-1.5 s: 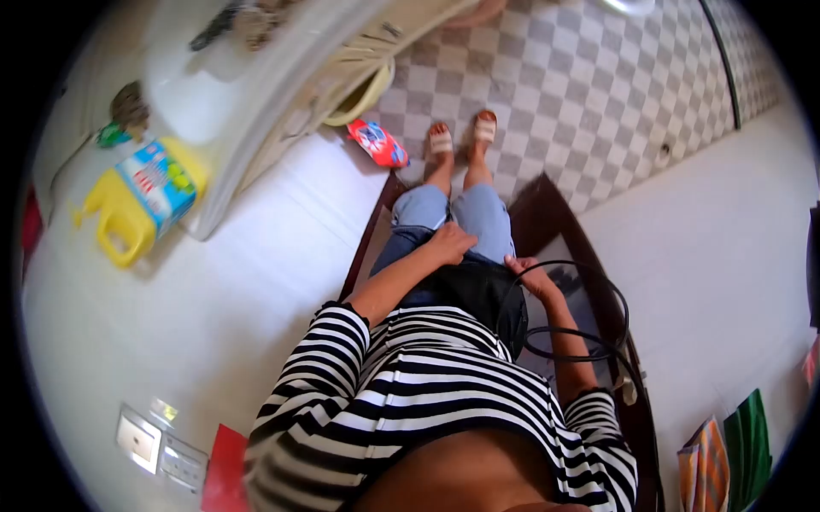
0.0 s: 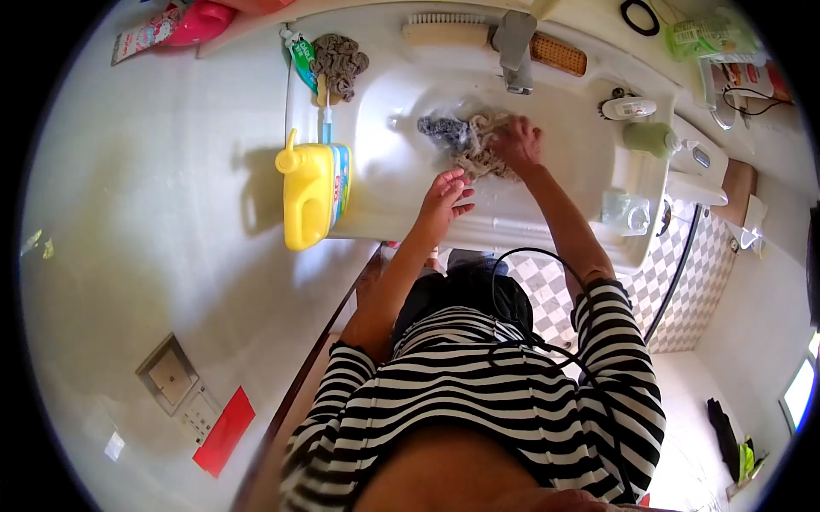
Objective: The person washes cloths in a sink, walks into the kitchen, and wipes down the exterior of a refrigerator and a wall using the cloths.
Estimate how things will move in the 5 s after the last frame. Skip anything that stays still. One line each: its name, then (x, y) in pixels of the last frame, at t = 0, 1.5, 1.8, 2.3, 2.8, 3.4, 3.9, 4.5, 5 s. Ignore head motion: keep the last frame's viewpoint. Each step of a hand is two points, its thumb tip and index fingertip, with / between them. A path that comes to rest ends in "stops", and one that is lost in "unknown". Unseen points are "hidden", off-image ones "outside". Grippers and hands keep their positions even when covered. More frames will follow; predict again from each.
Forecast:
beige cleaning cloth: (484, 146) (511, 165) (495, 148) (496, 140) (465, 160) (449, 156) (454, 155) (448, 180) (459, 166)
gray steel wool scrubber: (443, 129) (450, 116) (418, 98) (396, 120) (434, 132) stops
left hand: (460, 182)/(463, 175) (477, 200)/(472, 179) (487, 202)/(485, 183) (475, 185)/(472, 164) (462, 173)/(451, 160) (436, 133)/(473, 140) (440, 150)/(457, 146) (433, 151)/(452, 145) (442, 158)/(457, 153)
right hand: (495, 140)/(501, 124) (449, 125)/(462, 113) (417, 103)/(432, 94) (405, 136)/(416, 117) (473, 189)/(475, 158) (442, 190)/(434, 153) (442, 162)/(444, 142) (429, 200)/(435, 182) (433, 176)/(441, 160)

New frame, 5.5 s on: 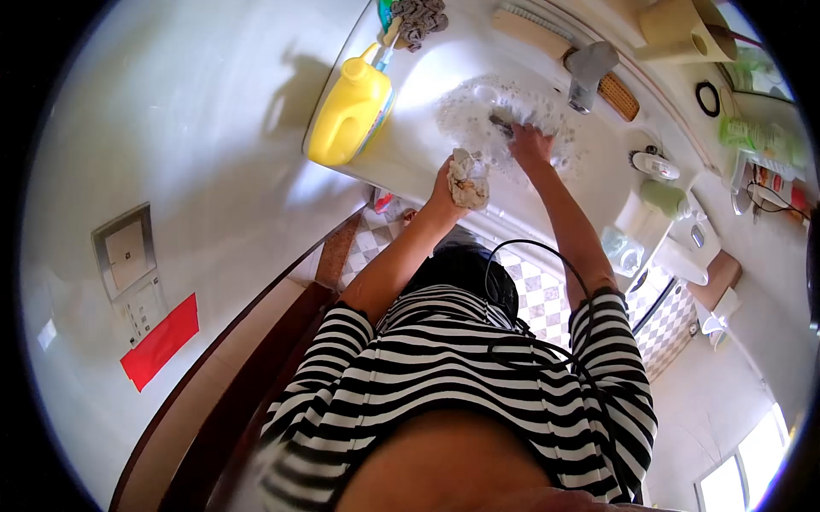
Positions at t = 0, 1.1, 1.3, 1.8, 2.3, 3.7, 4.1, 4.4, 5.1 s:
beige cleaning cloth: (469, 180) (457, 187) (474, 176) (477, 188) (437, 228) (260, 332) (241, 326) (206, 332) (167, 322)
gray steel wool scrubber: (505, 125) (483, 184) (478, 160) (471, 166) (460, 246) hidden hidden hidden (79, 244)
left hand: (457, 151)/(470, 156) (440, 160)/(462, 157) (456, 146)/(476, 151) (459, 165)/(480, 164) (420, 206)/(439, 210) (253, 339)/(255, 332) (235, 333)/(237, 324) (199, 336)/(200, 328) (163, 330)/(167, 326)
right hand: (513, 147)/(516, 128) (508, 181)/(509, 153) (522, 153)/(520, 139) (524, 148)/(517, 129) (516, 211)/(523, 191) (279, 260)/(279, 241) (239, 276)/(237, 258) (224, 287)/(225, 267) (108, 207)/(107, 195)

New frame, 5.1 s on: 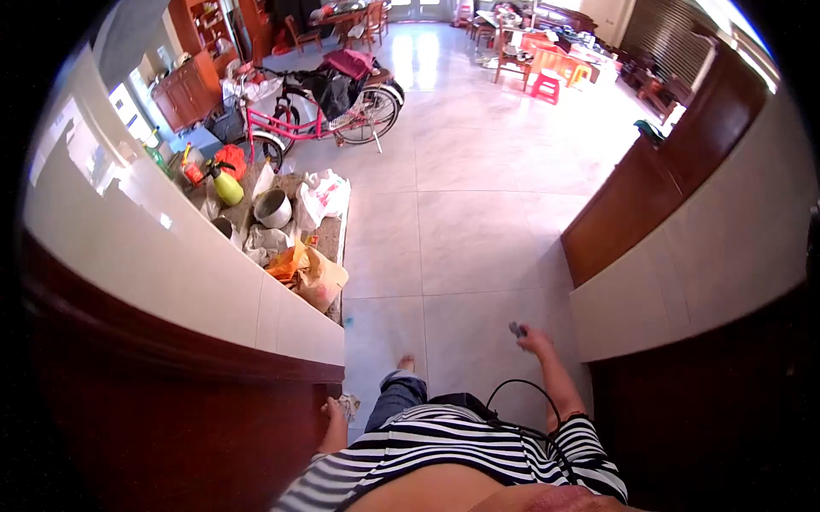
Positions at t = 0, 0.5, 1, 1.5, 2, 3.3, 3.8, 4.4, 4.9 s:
beige cleaning cloth: (347, 407) (368, 245) (385, 178) (406, 102) (423, 68) (372, 46) (338, 40) (316, 39) (291, 39)
gray steel wool scrubber: (518, 330) (512, 226) (502, 155) (494, 112) (488, 85) (402, 24) (366, 22) (330, 22) (312, 25)
left hand: (329, 399)/(333, 399) (355, 231)/(355, 239) (379, 166)/(370, 179) (396, 95)/(397, 101) (414, 65)/(417, 67) (366, 46)/(368, 47) (332, 40)/(333, 41) (311, 39)/(313, 40) (286, 40)/(287, 40)
right hand: (521, 344)/(526, 326) (520, 332)/(528, 338) (505, 157)/(505, 157) (502, 141)/(505, 145) (484, 83)/(490, 87) (404, 23)/(403, 23) (388, 28)/(391, 29) (333, 21)/(332, 22) (332, 26)/(334, 27)

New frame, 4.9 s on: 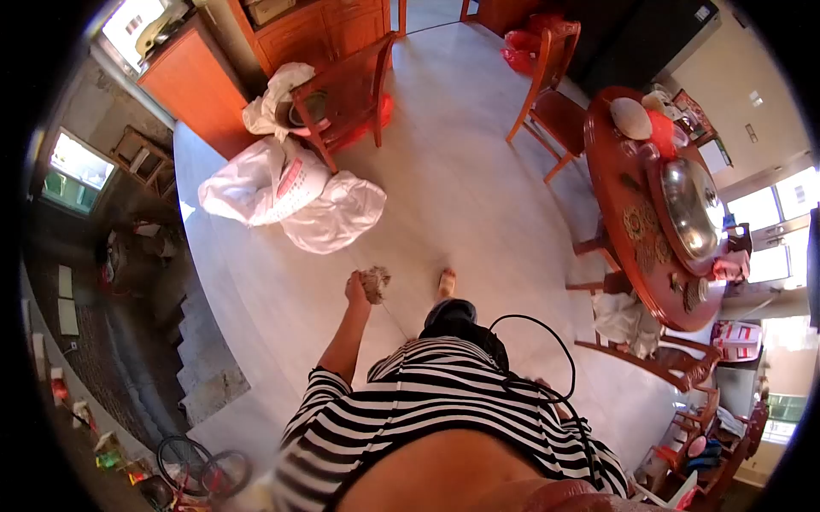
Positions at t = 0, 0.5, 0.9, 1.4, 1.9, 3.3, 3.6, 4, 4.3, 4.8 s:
beige cleaning cloth: (374, 284) (419, 138) (429, 63) (429, 29) (456, 14) (543, 12) (552, 28) (565, 43) (563, 46) (562, 54)
gray steel wool scrubber: (517, 276) (511, 144) (497, 57) (503, 13) (537, 5) (586, 19) (583, 23) (580, 27) (577, 31) (573, 36)
left hand: (356, 271)/(363, 272) (406, 128)/(419, 127) (420, 56)/(431, 56) (422, 24)/(429, 24) (448, 9)/(455, 12) (536, 8)/(539, 11) (544, 25)/(546, 28) (558, 43)/(559, 45) (556, 46)/(557, 48) (555, 54)/(556, 55)
right hand: (522, 388)/(529, 388) (513, 151)/(515, 144) (496, 63)/(502, 55) (504, 16)/(507, 13) (536, 7)/(541, 6) (591, 21)/(588, 19) (577, 28)/(576, 29) (569, 30)/(568, 31) (575, 34)/(572, 34) (577, 35)/(577, 35)

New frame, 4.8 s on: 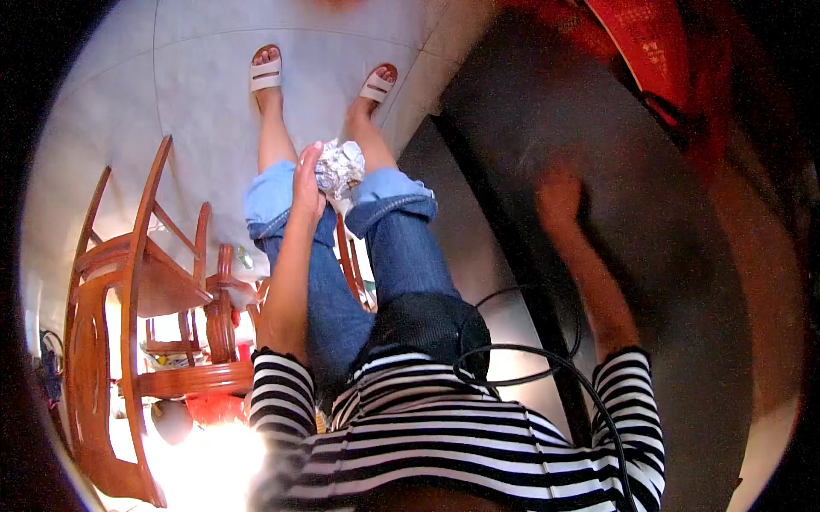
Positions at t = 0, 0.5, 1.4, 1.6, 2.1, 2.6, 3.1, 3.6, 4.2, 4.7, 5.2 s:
gray steel wool scrubber: (541, 164) (507, 194) (522, 131) (512, 127) (489, 146) (511, 124) (504, 130) (543, 154) (530, 144) (499, 173) (510, 87)
left hand: (317, 144)/(326, 142) (327, 141)/(333, 140) (333, 139)/(340, 139) stops
right hand: (544, 186)/(545, 180) (521, 206)/(523, 203) (529, 145)/(534, 132) (498, 144)/(504, 137) (499, 151)/(505, 147) (513, 129)/(520, 131) (511, 140)/(516, 137) (553, 157)/(559, 148) (529, 164)/(534, 158) (516, 177)/(519, 170) (502, 101)/(504, 92)

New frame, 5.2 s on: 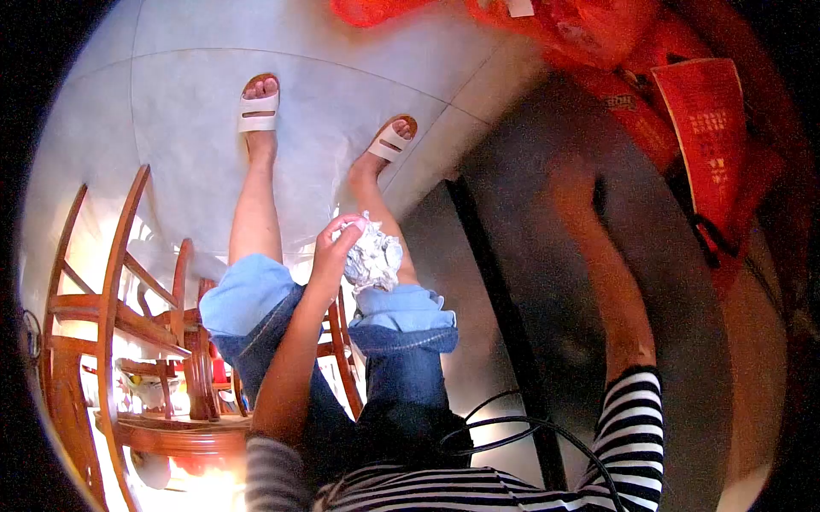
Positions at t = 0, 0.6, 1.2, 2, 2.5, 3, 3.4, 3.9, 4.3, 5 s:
gray steel wool scrubber: (564, 166) (504, 162) (517, 142) (518, 166) (527, 147) (535, 145) (540, 145) (548, 120) (546, 133) (563, 142)
right hand: (552, 183)/(556, 170) (511, 160)/(518, 158) (520, 159)/(527, 153) (514, 171)/(518, 169) (515, 161)/(519, 154) (507, 140)/(510, 134) (506, 128)/(510, 123) (518, 120)/(519, 115) (507, 124)/(509, 118) (522, 144)/(526, 139)

